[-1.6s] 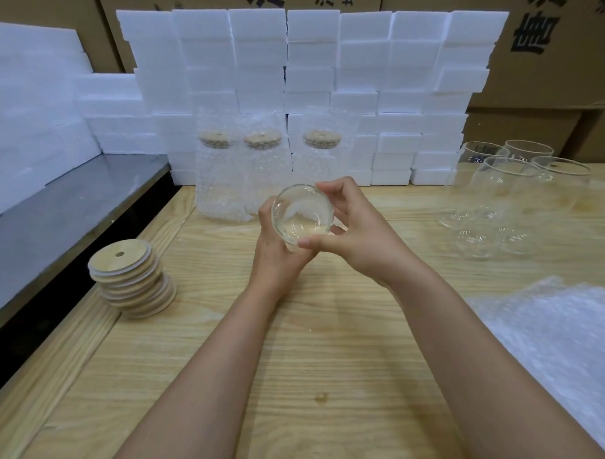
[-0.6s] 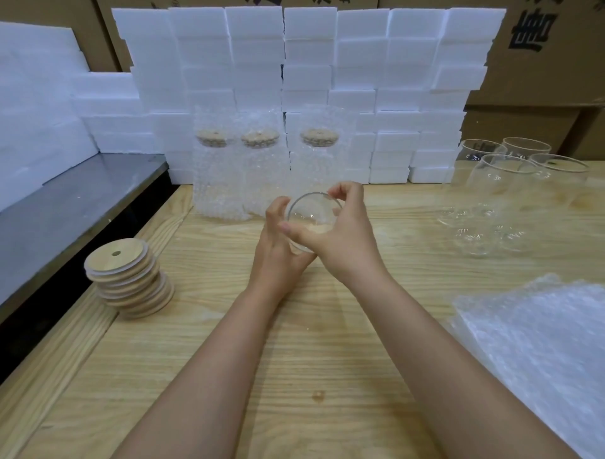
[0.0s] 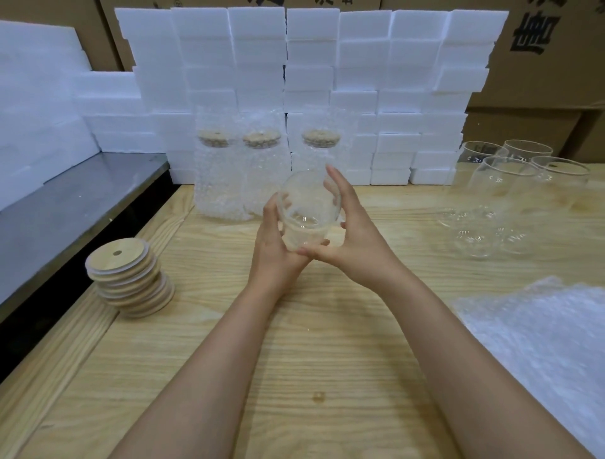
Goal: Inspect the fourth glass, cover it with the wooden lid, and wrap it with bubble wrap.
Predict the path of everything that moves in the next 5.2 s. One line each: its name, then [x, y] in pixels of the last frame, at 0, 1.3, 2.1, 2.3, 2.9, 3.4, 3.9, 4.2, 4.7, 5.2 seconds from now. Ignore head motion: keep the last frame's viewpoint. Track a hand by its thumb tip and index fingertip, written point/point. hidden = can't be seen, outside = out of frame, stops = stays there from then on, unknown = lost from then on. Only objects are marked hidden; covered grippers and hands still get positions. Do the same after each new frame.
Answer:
clear drinking glass: [308, 210] [316, 235] [312, 232] [313, 232] [311, 228] [304, 226] [319, 227] [323, 231] [324, 221] [326, 222]
left hand: [329, 243]/[289, 193] [296, 201]/[316, 213] [293, 193]/[301, 213] [300, 202]/[304, 209] [290, 198]/[296, 208] [283, 197]/[326, 205] [299, 196]/[335, 209] [304, 201]/[336, 212] [299, 195]/[338, 209] [305, 194]/[347, 209]
right hand: [295, 245]/[324, 165] [335, 206]/[325, 204] [324, 201]/[312, 195] [331, 202]/[313, 194] [290, 253]/[311, 192] [308, 253]/[311, 188] [331, 200]/[334, 204] [321, 211]/[334, 201] [305, 218]/[329, 193] [351, 191]/[340, 200]

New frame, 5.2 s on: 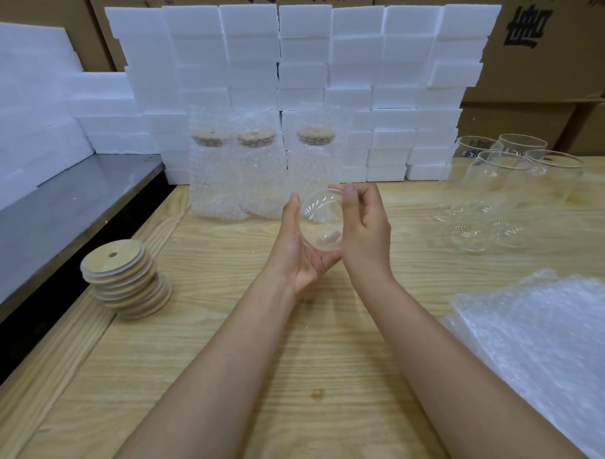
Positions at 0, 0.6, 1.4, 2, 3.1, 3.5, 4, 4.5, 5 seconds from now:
clear drinking glass: [322, 220] [318, 214] [320, 220] [324, 199] [319, 198] [319, 203] [308, 201] [311, 203] [316, 204]
left hand: [300, 192]/[343, 206] [293, 186]/[327, 205] [294, 187]/[328, 207] [282, 191]/[303, 189] [291, 193]/[296, 184] [290, 201]/[302, 192] [286, 199]/[287, 187] [271, 198]/[308, 194] [290, 203]/[312, 203]
right hand: [346, 188]/[336, 197] [301, 244]/[322, 188] [291, 248]/[334, 194] [310, 220]/[353, 212] [306, 226]/[344, 216] [349, 228]/[340, 230] [312, 218]/[345, 215] [309, 223]/[332, 225] [342, 227]/[326, 237]

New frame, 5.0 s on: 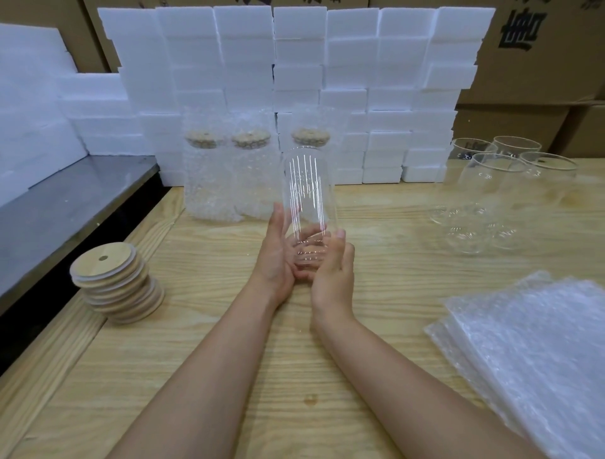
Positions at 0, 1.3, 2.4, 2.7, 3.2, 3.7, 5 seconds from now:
clear drinking glass: [310, 206] [316, 204] [315, 204] [312, 205] [312, 205] [330, 204] [324, 202]
left hand: [284, 205]/[307, 205] [296, 205]/[309, 198] [284, 206]/[319, 210] [282, 206]/[312, 209] [300, 201]/[303, 210] [282, 206]/[314, 210] [284, 204]/[299, 199]
right hand: [337, 229]/[320, 239] [344, 233]/[323, 233] [349, 233]/[329, 225] [345, 230]/[334, 230] [293, 233]/[339, 215] [348, 227]/[334, 229] [343, 219]/[336, 209]

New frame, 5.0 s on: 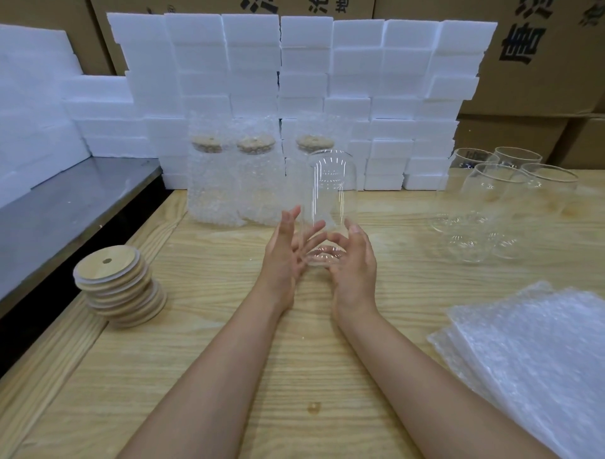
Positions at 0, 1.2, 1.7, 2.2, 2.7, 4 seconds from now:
clear drinking glass: [328, 208] [341, 220] [335, 230] [338, 226] [324, 225] [329, 230]
left hand: [290, 210]/[303, 205] [343, 255]/[315, 201] [323, 250]/[309, 203] [324, 255]/[308, 203] [334, 261]/[304, 214] [326, 254]/[303, 209]
right hand: [347, 226]/[340, 215] [311, 243]/[339, 209] [298, 260]/[335, 208] [302, 255]/[341, 212] [298, 254]/[342, 203] [298, 261]/[339, 210]

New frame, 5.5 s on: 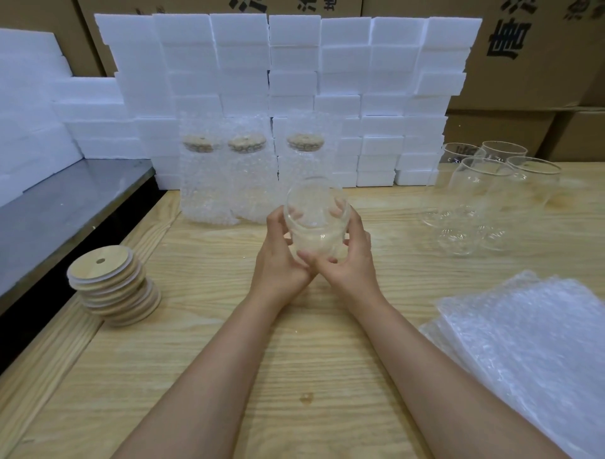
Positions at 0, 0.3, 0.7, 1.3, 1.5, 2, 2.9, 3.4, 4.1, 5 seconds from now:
clear drinking glass: [317, 220] [320, 225] [323, 228] [323, 229] [323, 229] [323, 228] [322, 230] [324, 231] [323, 230] [312, 227]
round wooden lid: [100, 262] [100, 262] [100, 262] [106, 260] [139, 246] [204, 223] [252, 153] [324, 175] [324, 183] [315, 178]
stack of wooden lids: [115, 289] [115, 289] [115, 289] [130, 282] [154, 269] [211, 247] [205, 251] stops
left hand: [338, 257]/[296, 209] [336, 264]/[302, 215] [298, 237]/[278, 186] [79, 247]/[69, 255] [140, 238]/[115, 239] [226, 215]/[170, 203] [225, 124]/[243, 147] [313, 147]/[303, 165] [339, 180]/[342, 172] [326, 244]/[287, 204]
right hand: [296, 252]/[332, 198] [303, 240]/[338, 201] [304, 239]/[338, 206] [305, 237]/[339, 205] [304, 237]/[339, 204] [306, 238]/[338, 204] [303, 237]/[338, 205] [303, 236]/[337, 205] [303, 236]/[337, 204] [303, 265]/[346, 206]

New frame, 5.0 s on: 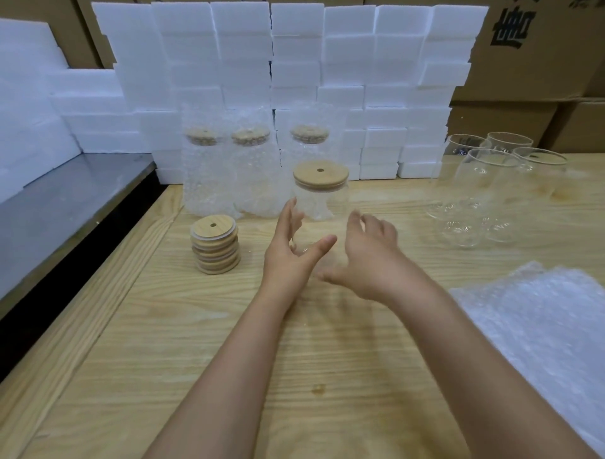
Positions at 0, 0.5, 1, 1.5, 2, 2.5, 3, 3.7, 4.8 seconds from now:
clear drinking glass: [320, 221] [321, 221] [322, 218] [322, 218] [322, 218] [322, 218] [322, 218] [321, 215] [380, 177]
round wooden lid: [320, 172] [320, 172] [320, 172] [320, 172] [320, 172] [320, 172] [320, 172] [322, 170] [412, 122]
bubble wrap pouch: [542, 339] [513, 308] [475, 267] [363, 293] [360, 307] [357, 326] [360, 332] [360, 331] [357, 291]
left hand: [333, 238]/[293, 197] [331, 239]/[292, 196] [285, 218]/[288, 222] [324, 238]/[324, 249] [342, 247]/[320, 259] [298, 237]/[302, 250] [317, 260]/[331, 258] [310, 252]/[316, 258] [341, 237]/[320, 236]

